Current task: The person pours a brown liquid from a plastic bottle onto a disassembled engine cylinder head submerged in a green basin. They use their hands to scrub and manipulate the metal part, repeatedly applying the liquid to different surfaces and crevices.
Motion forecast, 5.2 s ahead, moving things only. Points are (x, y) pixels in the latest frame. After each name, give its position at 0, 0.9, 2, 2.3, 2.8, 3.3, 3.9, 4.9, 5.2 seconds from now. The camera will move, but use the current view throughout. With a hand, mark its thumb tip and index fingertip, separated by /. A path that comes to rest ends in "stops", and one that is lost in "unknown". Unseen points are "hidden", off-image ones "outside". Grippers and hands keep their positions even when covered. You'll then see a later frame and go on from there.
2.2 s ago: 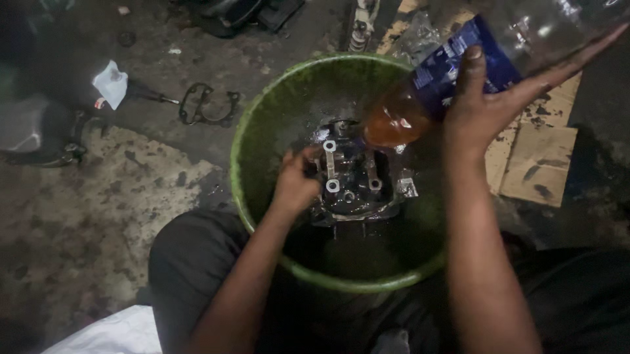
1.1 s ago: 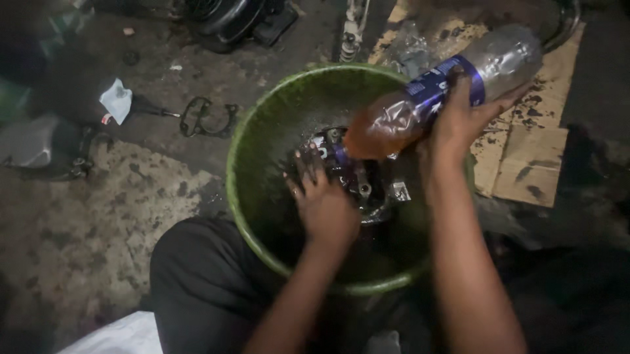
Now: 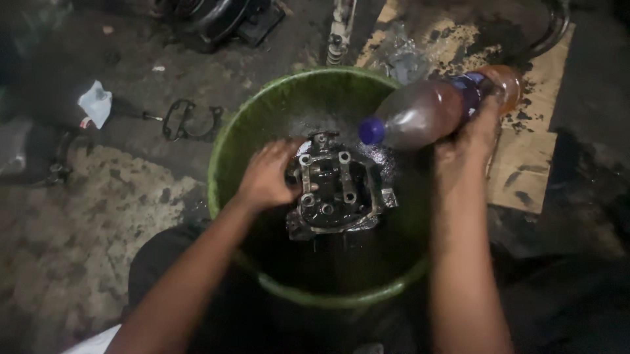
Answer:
clear plastic bottle with blue label: (448, 104) (447, 104) (459, 104) (457, 96) (456, 85) (444, 88) (447, 88) (464, 104) (470, 109)
left hand: (315, 190)/(301, 135) (316, 183)/(325, 157) (325, 182)/(323, 167) (323, 176)/(322, 166) (320, 175)/(324, 168) (321, 176)/(322, 169) (329, 175)/(327, 165) (313, 185)/(301, 181) (310, 170)/(299, 168)
right hand: (501, 91)/(473, 81) (501, 88)/(475, 80) (506, 89)/(503, 98) (464, 85)/(563, 83) (448, 95)/(541, 101) (430, 101)/(531, 98) (438, 97)/(538, 90) (522, 93)/(499, 95) (530, 99)/(507, 80)

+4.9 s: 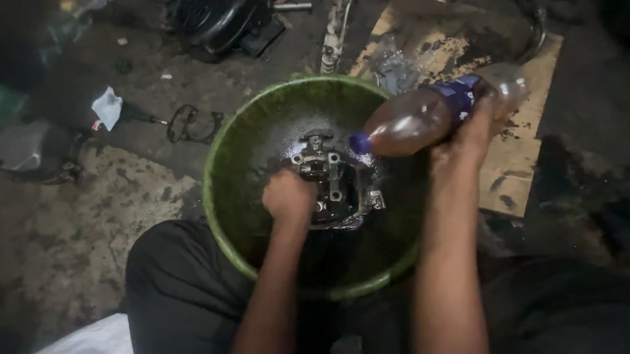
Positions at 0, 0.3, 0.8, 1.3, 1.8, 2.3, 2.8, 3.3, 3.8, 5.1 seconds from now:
clear plastic bottle with blue label: (443, 110) (448, 115) (455, 121) (470, 116) (445, 116) (442, 111) (443, 125) (456, 119) (450, 128) (449, 138)
metal engine cylinder head: (325, 185) (324, 183) (303, 164) (308, 149) (305, 169) (304, 173) (305, 152) (308, 177) (306, 151) (304, 123)
left hand: (303, 185)/(292, 181) (300, 171)/(290, 169) (312, 187)/(298, 152) (305, 156)/(290, 108) (333, 200)/(309, 150) (286, 181)/(283, 127) (285, 184)/(306, 153) (280, 212)/(300, 187) (294, 187)/(303, 157) (330, 123)/(287, 142)
right hand: (493, 99)/(476, 102) (501, 104)/(481, 87) (513, 98)/(490, 89) (530, 106)/(504, 86) (470, 98)/(520, 117) (440, 96)/(536, 109) (490, 106)/(508, 137) (503, 112)/(477, 97) (497, 117)/(501, 116) (476, 128)/(535, 150)

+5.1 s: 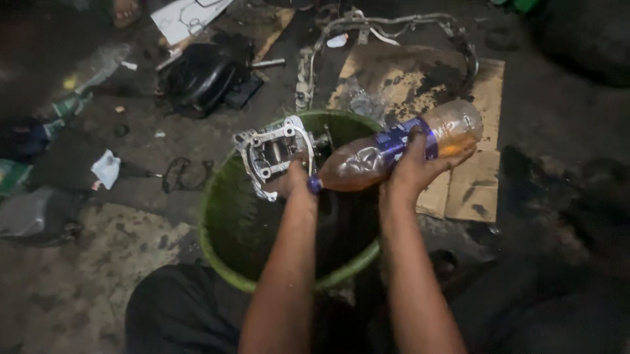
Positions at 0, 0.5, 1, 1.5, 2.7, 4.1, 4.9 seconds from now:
clear plastic bottle with blue label: (399, 148) (398, 143) (386, 138) (392, 136) (387, 134) (398, 144) (397, 146)
metal engine cylinder head: (278, 155) (282, 159) (277, 156) (282, 168) (285, 173) (291, 171) (289, 177)
left hand: (300, 152)/(265, 175) (298, 176)/(293, 171) (296, 176)/(282, 172) (301, 191)/(287, 187) (306, 194)/(297, 194) (307, 194)/(284, 192) (305, 199)/(282, 191)
right hand: (418, 135)/(474, 146) (421, 127)/(464, 150) (385, 132)/(454, 135) (393, 124)/(463, 134) (379, 125)/(454, 136) (435, 134)/(419, 128) (436, 139)/(420, 129)

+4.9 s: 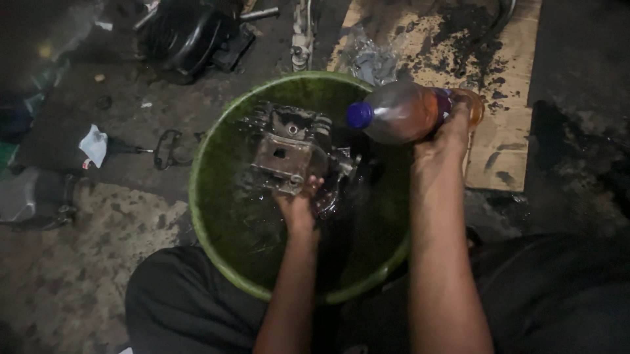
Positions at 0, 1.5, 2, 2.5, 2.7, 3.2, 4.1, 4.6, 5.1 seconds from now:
clear plastic bottle with blue label: (418, 112) (438, 111) (381, 121) (382, 102) (370, 108) (347, 122) (348, 124) (375, 114) (391, 102)
metal engine cylinder head: (291, 150) (287, 154) (296, 163) (290, 160) (295, 165) (283, 166) (280, 172) (279, 165) (284, 161)
left hand: (311, 176)/(284, 166) (264, 188)/(277, 183) (282, 189)/(297, 177) (275, 186)/(290, 179) (276, 185)/(296, 183) (271, 183)/(290, 173) (273, 194)/(294, 177) (273, 182)/(289, 177) (293, 185)/(299, 179)
right hand: (467, 102)/(447, 90) (495, 88)/(465, 80) (393, 107)/(478, 112) (373, 119)/(477, 134) (354, 133)/(456, 150) (331, 131)/(442, 157) (335, 150)/(441, 168) (374, 138)/(475, 148) (392, 109)/(499, 111)

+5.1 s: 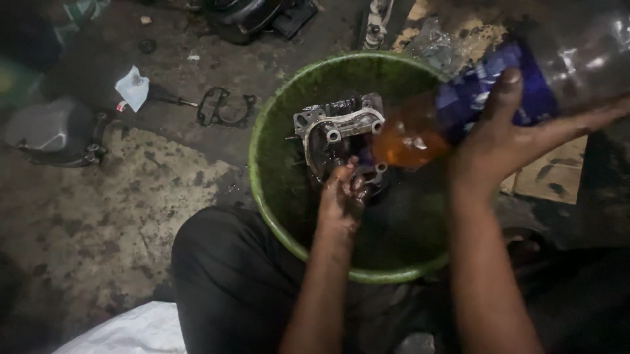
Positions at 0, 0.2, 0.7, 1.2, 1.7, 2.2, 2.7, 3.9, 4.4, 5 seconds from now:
clear plastic bottle with blue label: (497, 94) (509, 93) (479, 115) (491, 118) (479, 124) (501, 117) (477, 115) (405, 56) (415, 62) (437, 70)
metal engine cylinder head: (343, 143) (341, 140) (337, 139) (346, 139) (343, 133) (349, 128) (341, 139) (342, 155) stops
left hand: (350, 168)/(353, 162) (354, 161)/(354, 156) (350, 138)/(354, 143) (357, 139)/(339, 140) (351, 141)/(348, 129) (341, 143)/(319, 125) (328, 170)/(323, 176) (325, 171)/(319, 174) (313, 142)/(302, 159) (318, 152)/(316, 168)
right hand: (504, 100)/(613, 118) (519, 95)/(621, 114) (544, 97)/(534, 98) (554, 107)/(531, 90) (539, 108)/(509, 96) (569, 93)/(539, 80) (495, 105)/(563, 121) (378, 61)/(468, 78) (403, 69)/(489, 84) (435, 79)/(521, 88)

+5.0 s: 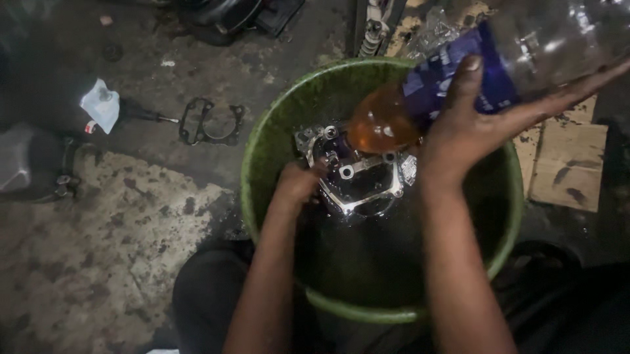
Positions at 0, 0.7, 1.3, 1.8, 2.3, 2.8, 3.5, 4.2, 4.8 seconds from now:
clear plastic bottle with blue label: (472, 77) (489, 95) (558, 185) (513, 107) (518, 101) (522, 100) (530, 109) (540, 114) (546, 99)
metal engine cylinder head: (354, 169) (355, 161) (370, 196) (357, 166) (361, 165) (358, 168) (357, 166) (353, 167) (357, 161)
left hand: (324, 162)/(322, 177) (335, 173)/(331, 168) (496, 210)/(462, 145) (320, 165)/(308, 180) (326, 161)/(317, 173) (325, 158)/(312, 174) (339, 180)/(339, 169) (325, 171)/(325, 177) (313, 165)/(319, 170)
right hand: (471, 88)/(582, 101) (553, 74)/(566, 88) (581, 203)/(565, 143) (523, 105)/(512, 93) (521, 109)/(547, 102) (527, 112)/(565, 101) (540, 112)/(555, 103) (549, 113)/(548, 99) (552, 109)/(566, 88)

